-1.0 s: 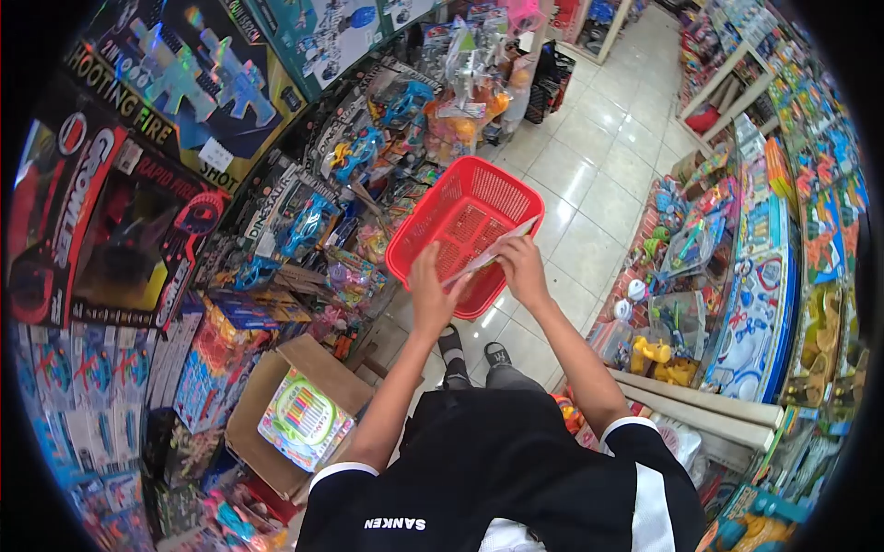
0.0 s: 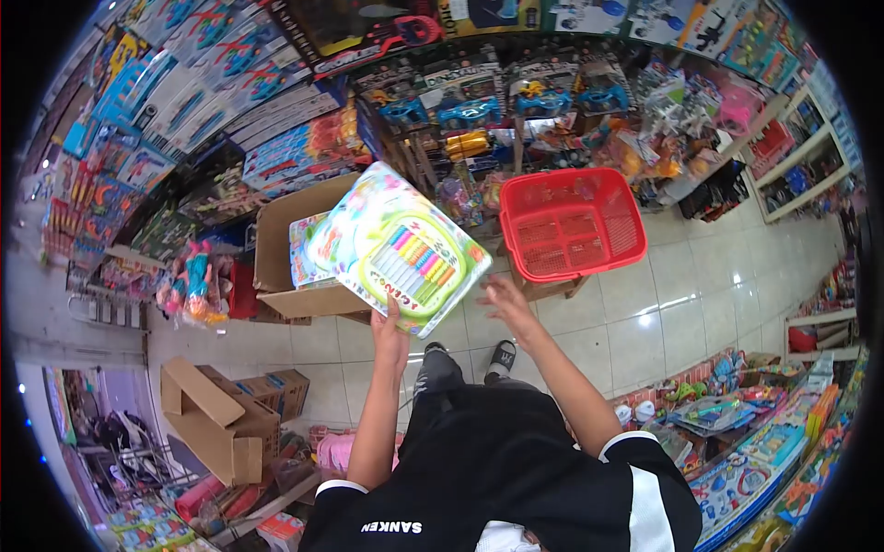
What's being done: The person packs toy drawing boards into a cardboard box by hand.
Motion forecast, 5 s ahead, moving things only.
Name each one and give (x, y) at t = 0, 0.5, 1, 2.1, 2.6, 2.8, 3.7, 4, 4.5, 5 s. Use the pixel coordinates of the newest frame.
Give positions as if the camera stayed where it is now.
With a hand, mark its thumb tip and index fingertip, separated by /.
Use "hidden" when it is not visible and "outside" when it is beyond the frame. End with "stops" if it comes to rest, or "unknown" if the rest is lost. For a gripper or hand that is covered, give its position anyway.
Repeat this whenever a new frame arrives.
colorful toy drawing board: (412, 250) (357, 280) (320, 254) (322, 244) stops
cardboard box with blue edges: (315, 248) (315, 248) (315, 248) (315, 248) (325, 246) (326, 245) (319, 248) (329, 252) (296, 245) (330, 242)
left hand: (392, 299)/(393, 287) (338, 312)/(334, 305) (280, 276)/(271, 271) (340, 273)/(338, 251) (367, 285)/(367, 252) (370, 277)/(365, 249) (275, 299)/(260, 294) (271, 316)/(269, 315) (227, 292)/(236, 284) (261, 283)/(275, 286)
right hand: (490, 292)/(490, 278) (411, 294)/(416, 281) (358, 246)/(367, 225) (395, 263)/(409, 256) (401, 258)/(409, 263) (416, 252)/(415, 255) (365, 283)/(382, 268) (370, 299)/(377, 297) (342, 267)/(353, 259) (270, 278)/(262, 258)

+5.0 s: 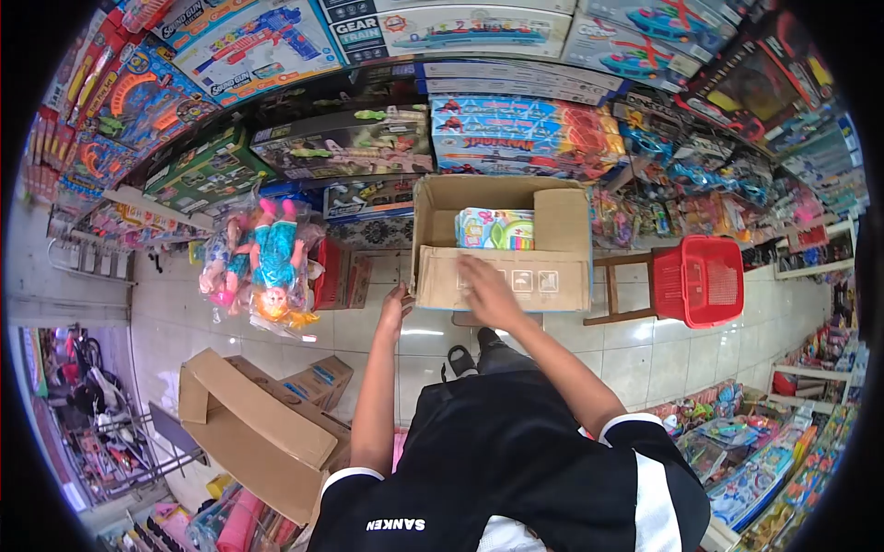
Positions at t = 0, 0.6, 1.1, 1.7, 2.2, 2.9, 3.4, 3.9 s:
cardboard box with blue edges: (501, 244) (496, 243) (504, 246) (505, 280) (503, 271) (510, 289) (513, 298) (585, 372)
left hand: (400, 283)/(408, 285) (376, 302)/(359, 292) (444, 303)/(440, 286) (438, 327)/(432, 318) (429, 322)/(423, 312) (432, 324)/(420, 322) (446, 298)/(432, 299) (555, 337)/(536, 328)
right hand: (470, 294)/(462, 265) (429, 291)/(417, 266) (519, 275)/(514, 264) (583, 312)/(589, 306) (580, 268)/(588, 265) (590, 295)/(591, 294) (588, 326)/(588, 327) (616, 431)/(608, 432)

